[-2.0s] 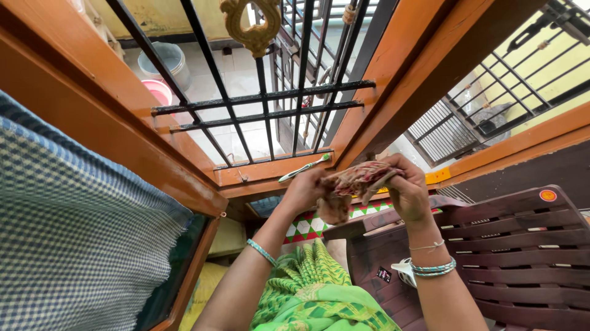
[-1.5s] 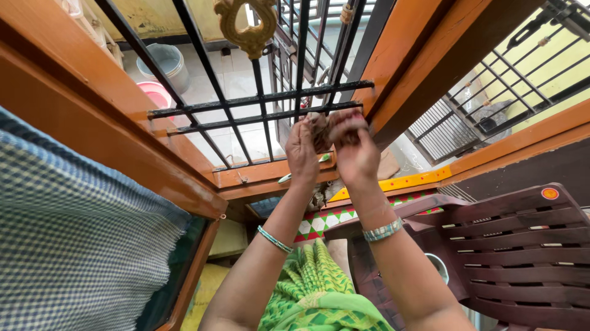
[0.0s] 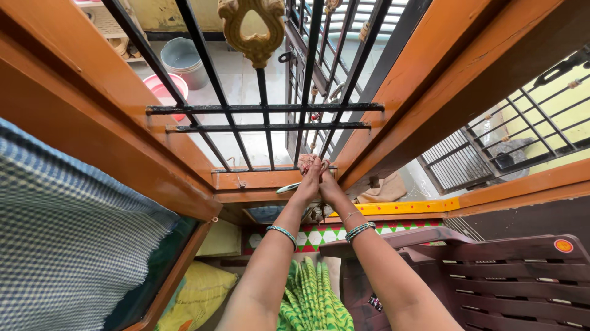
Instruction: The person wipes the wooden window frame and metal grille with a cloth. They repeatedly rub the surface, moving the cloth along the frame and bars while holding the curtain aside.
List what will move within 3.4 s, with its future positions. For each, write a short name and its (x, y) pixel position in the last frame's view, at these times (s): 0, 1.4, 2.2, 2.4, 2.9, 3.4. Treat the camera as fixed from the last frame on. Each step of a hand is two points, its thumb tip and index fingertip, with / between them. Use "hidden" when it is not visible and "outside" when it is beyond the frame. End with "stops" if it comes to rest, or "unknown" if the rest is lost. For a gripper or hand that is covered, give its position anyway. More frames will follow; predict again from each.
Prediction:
beige and red cloth: (310, 164) (355, 159) (336, 163) (343, 158) (385, 135) (357, 155)
left hand: (316, 158)/(328, 161) (346, 167)/(355, 153) (345, 158)/(346, 153) (351, 156)/(349, 155) (404, 158)/(403, 143) (373, 176)/(371, 164)
right hand: (309, 179)/(313, 162) (376, 180)/(378, 164) (385, 195)/(380, 183) (380, 196)/(376, 186) (400, 184)/(405, 174) (396, 191)/(402, 177)

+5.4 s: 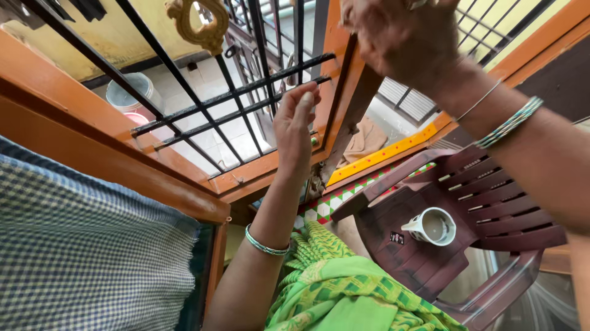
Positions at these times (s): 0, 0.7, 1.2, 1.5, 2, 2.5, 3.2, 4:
beige and red cloth: hidden (333, 137) (337, 115) (332, 154) (331, 168) (311, 97) (311, 145) (315, 156)
green and white toothbrush: (313, 142) (313, 142) (313, 142) (313, 142) (313, 142) (313, 142) (313, 142) (295, 140)
left hand: (308, 97)/(316, 89) (325, 170)/(314, 159) (305, 119)/(312, 115) (323, 148)/(328, 143) (319, 161)/(330, 158) (293, 146)/(299, 144) (309, 175)/(305, 171) (297, 168)/(290, 162)

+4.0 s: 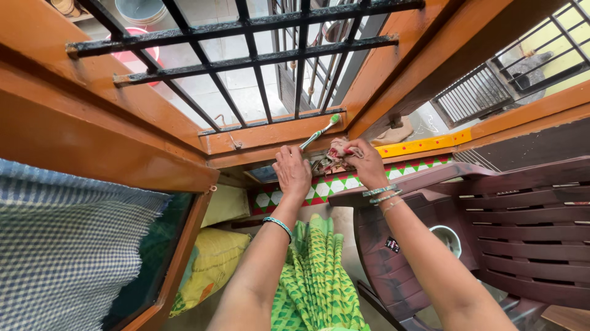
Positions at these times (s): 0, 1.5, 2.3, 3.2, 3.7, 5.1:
beige and red cloth: (336, 154) (345, 69) (319, 110) (353, 70) (364, 98) (225, 108)
green and white toothbrush: (318, 134) (329, 219) stops
left hand: (306, 163)/(300, 152) (318, 68)/(319, 56) (320, 114)/(320, 100) (340, 78)/(324, 60) (359, 115)/(357, 85) (134, 174)/(157, 141)
right hand: (346, 157)/(346, 148) (376, 69)/(372, 48) (328, 116)/(329, 108) (377, 61)/(365, 53) (384, 89)/(371, 74) (208, 110)/(217, 102)

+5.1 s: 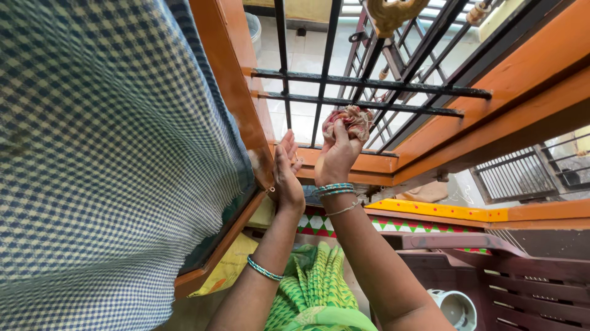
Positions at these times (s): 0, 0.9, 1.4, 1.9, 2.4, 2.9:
beige and red cloth: (348, 124) (281, 117) (412, 111) (471, 119) (316, 103) (269, 100)
left hand: (277, 149)/(289, 133) (272, 163)/(284, 147) (312, 160)/(325, 145) (305, 161)/(320, 145) (263, 162)/(281, 148) (260, 162)/(278, 147)
right hand: (337, 122)/(344, 119) (292, 113)/(299, 115) (438, 105)/(437, 99) (496, 120)/(494, 109) (304, 105)/(327, 87) (276, 124)/(255, 99)

